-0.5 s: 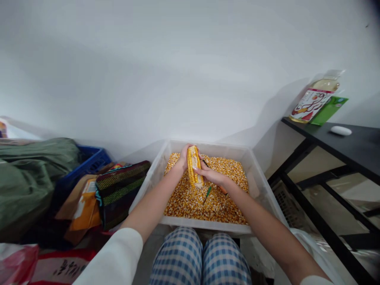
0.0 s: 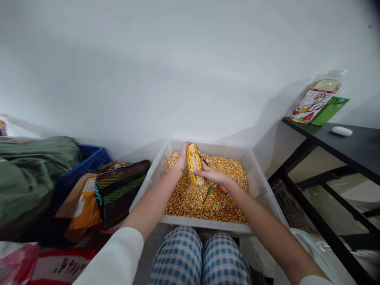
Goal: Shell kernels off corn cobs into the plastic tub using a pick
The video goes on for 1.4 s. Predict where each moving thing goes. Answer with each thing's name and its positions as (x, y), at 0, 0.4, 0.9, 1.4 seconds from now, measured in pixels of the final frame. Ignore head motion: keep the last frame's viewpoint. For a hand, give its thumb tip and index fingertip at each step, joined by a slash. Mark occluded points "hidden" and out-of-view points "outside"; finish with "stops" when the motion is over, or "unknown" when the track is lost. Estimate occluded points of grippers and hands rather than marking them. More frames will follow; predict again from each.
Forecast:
right hand: (193, 173)/(193, 155) (195, 172)/(192, 159) (196, 180)/(192, 159) (193, 182)/(192, 158)

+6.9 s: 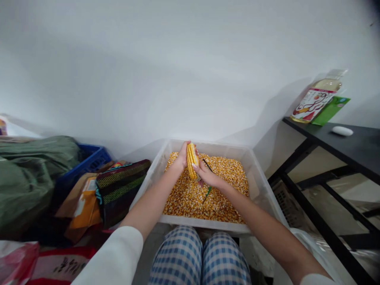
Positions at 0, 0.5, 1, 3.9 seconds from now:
yellow corn cob: (192, 162) (192, 163) (196, 161) (199, 169)
right hand: (193, 166)/(194, 157) (192, 169)/(194, 159) (200, 156)/(195, 156) (200, 160)/(194, 156)

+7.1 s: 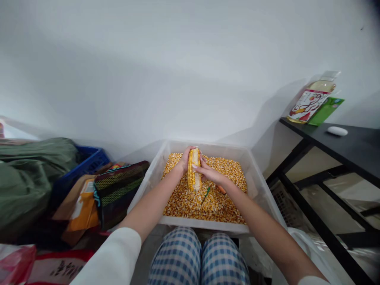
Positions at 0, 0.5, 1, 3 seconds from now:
right hand: (193, 168)/(194, 155) (191, 176)/(192, 156) (188, 179)/(190, 158) (194, 179)/(191, 156)

